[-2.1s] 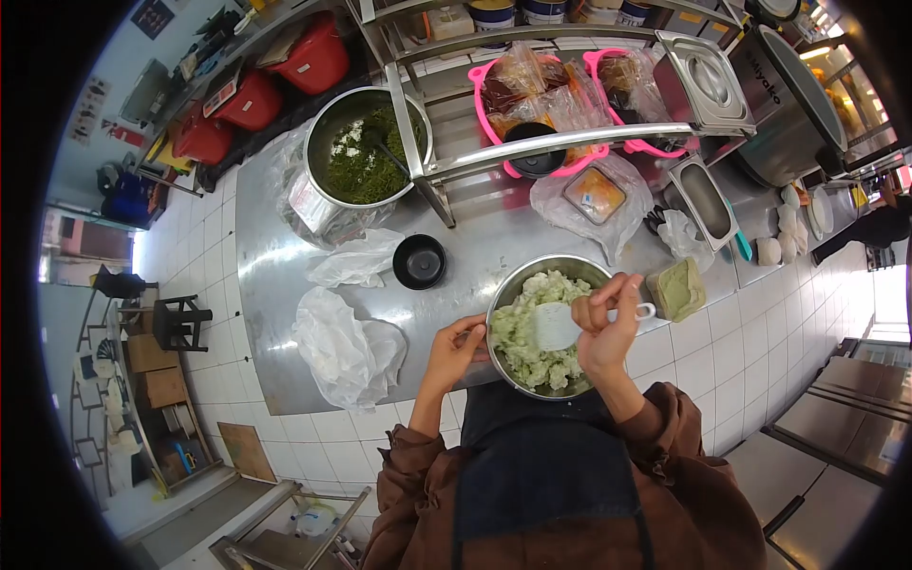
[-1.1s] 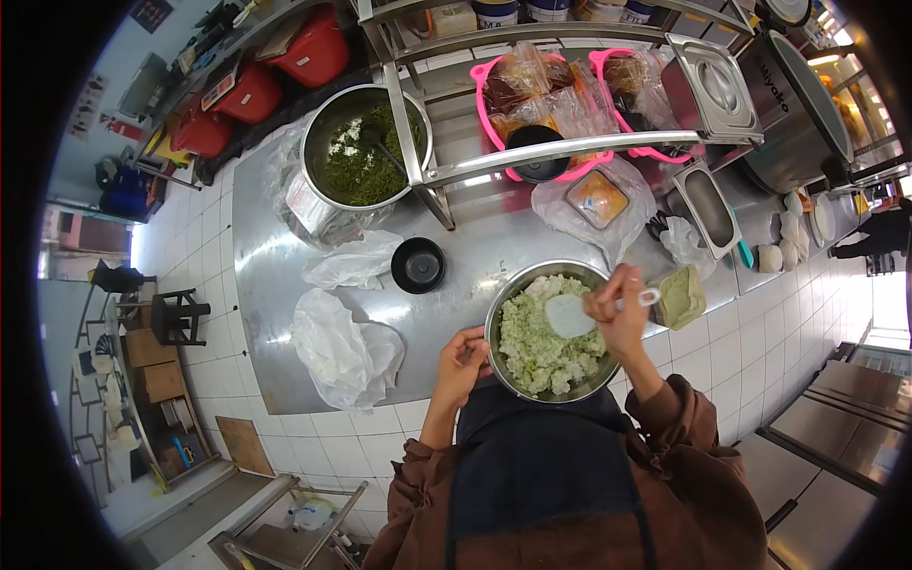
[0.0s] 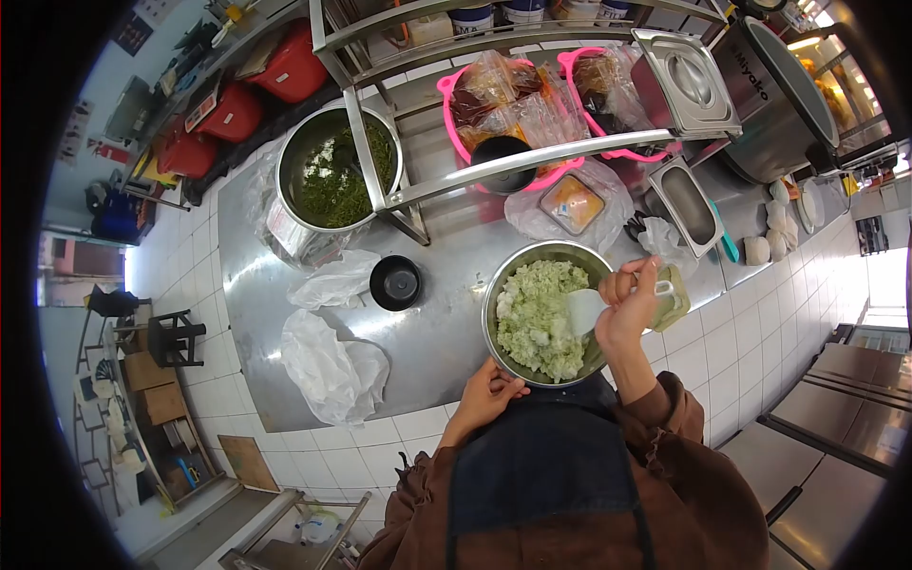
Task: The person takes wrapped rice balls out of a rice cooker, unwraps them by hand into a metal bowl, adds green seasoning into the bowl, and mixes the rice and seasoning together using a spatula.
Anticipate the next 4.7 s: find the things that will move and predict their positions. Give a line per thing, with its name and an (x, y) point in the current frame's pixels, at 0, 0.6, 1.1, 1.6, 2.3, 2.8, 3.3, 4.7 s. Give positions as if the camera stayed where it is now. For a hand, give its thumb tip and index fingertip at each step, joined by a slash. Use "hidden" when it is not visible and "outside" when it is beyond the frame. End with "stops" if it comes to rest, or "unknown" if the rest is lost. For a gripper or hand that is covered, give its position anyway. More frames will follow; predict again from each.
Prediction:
white plastic rice spatula: (603, 305) (581, 287) (550, 290) (581, 279) (624, 282) (562, 289) (556, 316) (556, 234)
left hand: (516, 379)/(514, 358) (479, 325)/(482, 308) (486, 330)/(481, 310) (471, 287)/(470, 275) (516, 316)/(521, 310) (487, 321)/(490, 303) (491, 327)/(480, 299) (477, 283)/(485, 262)
right hand: (655, 258)/(628, 270) (640, 236)/(609, 249) (585, 257)/(566, 270) (639, 234)/(613, 252) (691, 253)/(651, 266) (539, 298)/(548, 311) (546, 305)/(549, 324) (550, 207)/(545, 235)

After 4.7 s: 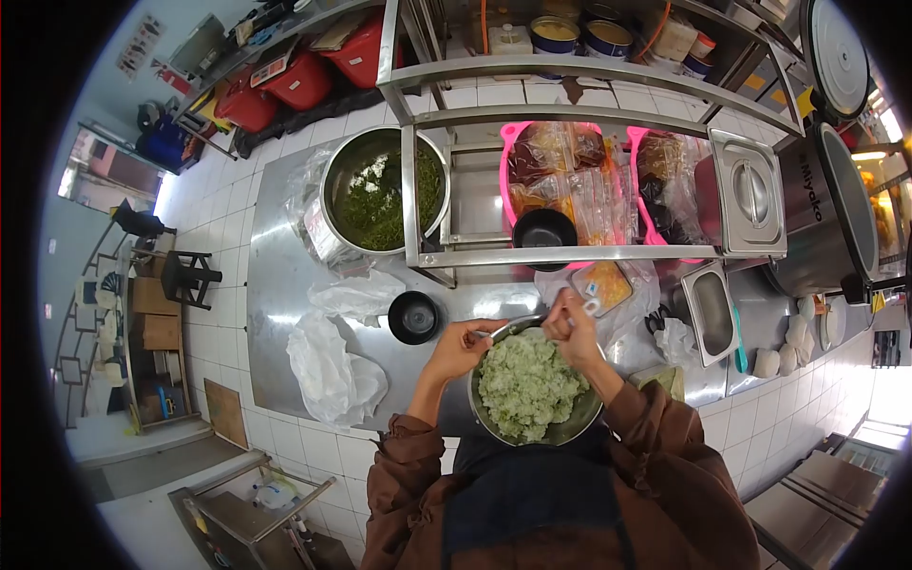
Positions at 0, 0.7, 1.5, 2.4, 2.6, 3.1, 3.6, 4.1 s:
white plastic rice spatula: (574, 322) (535, 424) (528, 443) (598, 400) (604, 410) (587, 405) (542, 404) (537, 400)
left hand: (489, 342)/(502, 324) (493, 341)/(506, 323) (500, 338)/(516, 326) (466, 389)/(464, 365) (470, 406)/(463, 382) (471, 411)/(465, 385) (475, 420)/(470, 396) (479, 416)/(470, 392)
right hand: (577, 295)/(564, 319) (503, 469)/(519, 463) (506, 459)/(518, 461) (618, 364)/(592, 381) (635, 373)/(608, 384) (633, 360)/(610, 372) (568, 368)/(541, 389) (581, 368)/(559, 383)

